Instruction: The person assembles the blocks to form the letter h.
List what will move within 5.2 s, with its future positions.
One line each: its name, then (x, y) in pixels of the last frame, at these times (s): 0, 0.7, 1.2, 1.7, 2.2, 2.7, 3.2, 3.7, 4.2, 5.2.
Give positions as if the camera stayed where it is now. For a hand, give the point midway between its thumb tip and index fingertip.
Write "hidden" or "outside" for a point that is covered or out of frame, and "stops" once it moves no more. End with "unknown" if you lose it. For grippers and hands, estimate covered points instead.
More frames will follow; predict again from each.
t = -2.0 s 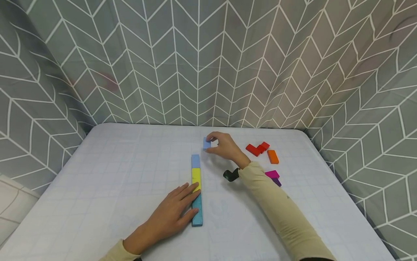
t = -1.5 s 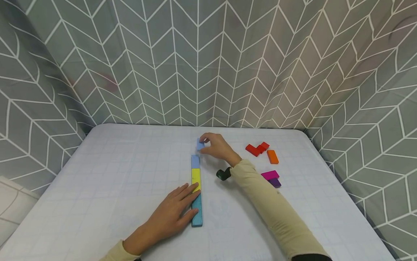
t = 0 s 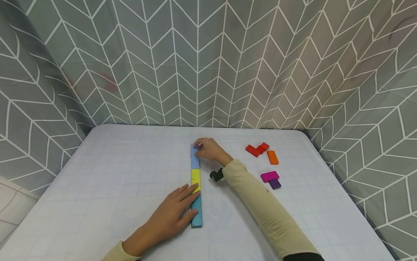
right hand: (192, 151) (193, 151) (194, 151) (206, 148) (219, 147) (230, 147) (243, 147) (252, 149) (253, 151) (255, 153)

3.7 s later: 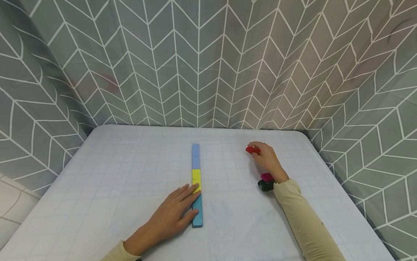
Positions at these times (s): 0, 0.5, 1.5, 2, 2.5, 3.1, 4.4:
long red block: (253, 150) (253, 150) (255, 152) (256, 152) (257, 154) (253, 153) (237, 157)
right hand: (252, 149) (254, 152) (255, 154) (255, 155) (257, 155) (253, 153) (236, 158)

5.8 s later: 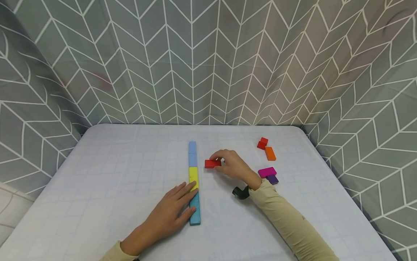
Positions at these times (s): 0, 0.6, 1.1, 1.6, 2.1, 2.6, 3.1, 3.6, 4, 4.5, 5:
long red block: (212, 164) (208, 167) stops
right hand: (210, 165) (205, 169) (203, 171) (203, 171) (205, 170) (220, 167) (234, 159) (248, 153) (259, 151) (264, 150) (261, 147)

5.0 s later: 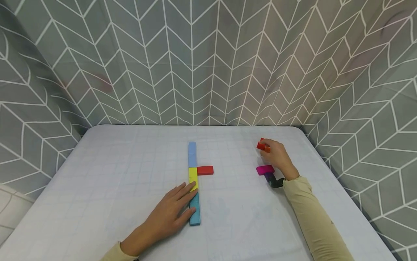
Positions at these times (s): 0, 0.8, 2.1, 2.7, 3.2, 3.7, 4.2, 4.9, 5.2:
small red square block: (261, 146) (263, 152) (245, 155) (233, 159) (225, 164) (221, 166) (219, 168) stops
right hand: (260, 148) (261, 154) (244, 157) (230, 160) (222, 165) (218, 168) (216, 171) (215, 171) (216, 166)

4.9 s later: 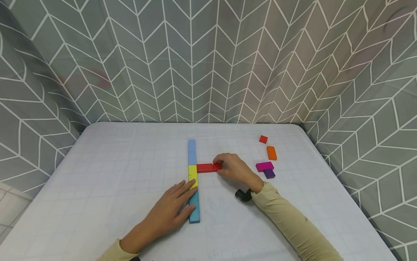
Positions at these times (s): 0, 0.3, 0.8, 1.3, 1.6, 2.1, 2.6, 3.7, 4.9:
small red square block: (263, 139) (263, 139) (263, 139) (263, 139) (263, 139) (262, 137) (263, 138) (264, 139) (242, 148)
right hand: (214, 169) (216, 164) (237, 143) (250, 133) (257, 132) (260, 136) (260, 139) (263, 139) (240, 149)

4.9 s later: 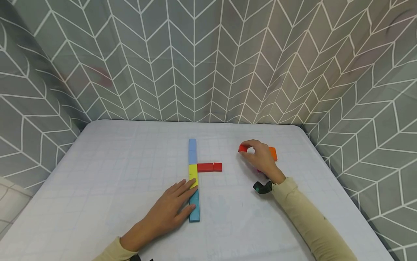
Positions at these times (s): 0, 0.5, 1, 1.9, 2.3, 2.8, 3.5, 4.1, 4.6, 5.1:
small red square block: (243, 149) (236, 157) (231, 162) (226, 166) stops
right hand: (241, 149) (233, 158) (228, 164) (222, 168) (222, 168) (222, 168) (224, 168) (225, 168) stops

